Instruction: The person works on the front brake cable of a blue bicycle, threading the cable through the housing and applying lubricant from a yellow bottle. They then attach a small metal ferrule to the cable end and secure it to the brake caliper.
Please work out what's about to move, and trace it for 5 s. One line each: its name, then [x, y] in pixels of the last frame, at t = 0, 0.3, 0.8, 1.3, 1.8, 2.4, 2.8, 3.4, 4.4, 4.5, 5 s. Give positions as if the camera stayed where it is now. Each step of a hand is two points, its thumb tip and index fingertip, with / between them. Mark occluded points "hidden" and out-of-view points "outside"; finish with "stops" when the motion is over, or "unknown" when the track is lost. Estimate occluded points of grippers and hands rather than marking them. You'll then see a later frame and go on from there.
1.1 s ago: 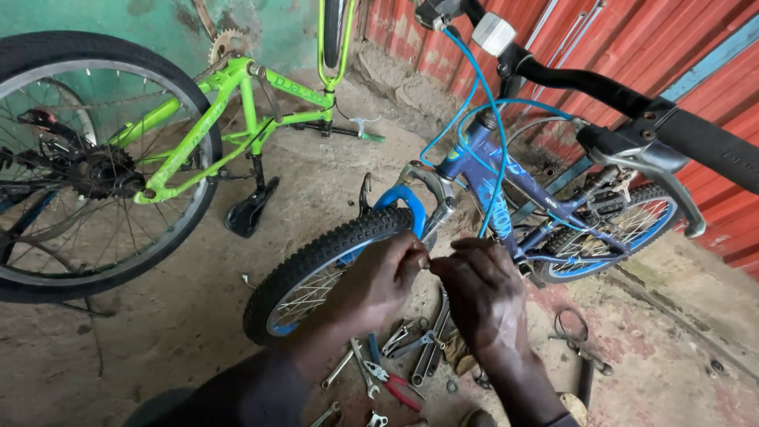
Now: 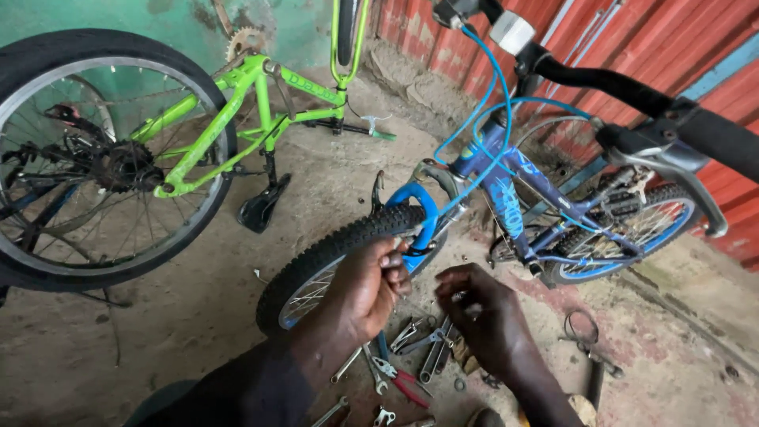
blue brake cable: [509, 128] [512, 124] [502, 134] [512, 120] [483, 110] [450, 102] [455, 105] [460, 107] [482, 120] [486, 115] [499, 127]
small metal ferrule: hidden hidden [476, 284] hidden hidden hidden hidden hidden [471, 221] stops
left hand: [394, 242]/[400, 246] [393, 234]/[397, 240] [414, 241]/[420, 246] [414, 214]/[416, 219] [409, 235]/[407, 221] [376, 176]/[376, 185] [388, 177]/[377, 174] [385, 171]/[385, 169] [431, 202]/[428, 196] [434, 200]/[428, 191] [445, 213]/[444, 211]
right hand: [441, 299]/[438, 284] [437, 297]/[434, 294] [470, 277]/[474, 284] [443, 262]/[449, 270] [445, 214]/[451, 215] [408, 210]/[411, 209] [404, 213]/[407, 215] [424, 204]/[431, 207] [478, 217]/[473, 220] [482, 213]/[477, 221] [484, 211]/[480, 221]

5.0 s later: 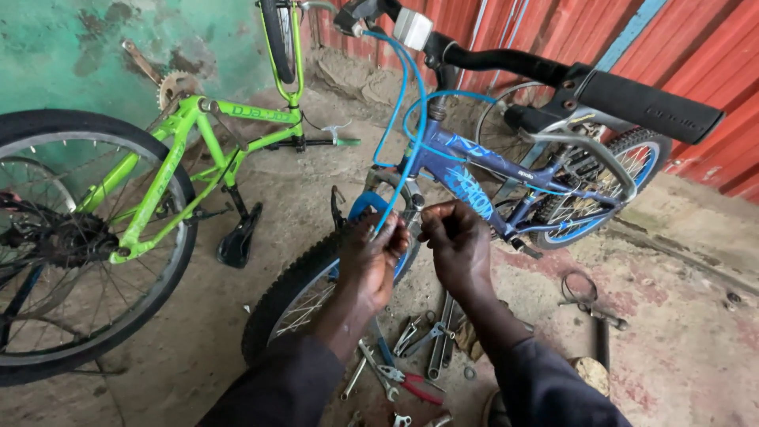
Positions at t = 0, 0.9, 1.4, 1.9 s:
blue brake cable: [422, 123] [416, 145] [435, 145] [435, 145]
small metal ferrule: [421, 221] [393, 255] stops
left hand: [395, 217]/[394, 215] [344, 208]/[343, 208] [390, 255]/[389, 248] [393, 253]/[387, 250]
right hand: [426, 210]/[426, 220] [383, 255]/[403, 261] [412, 252]/[403, 250] [406, 255]/[398, 251]

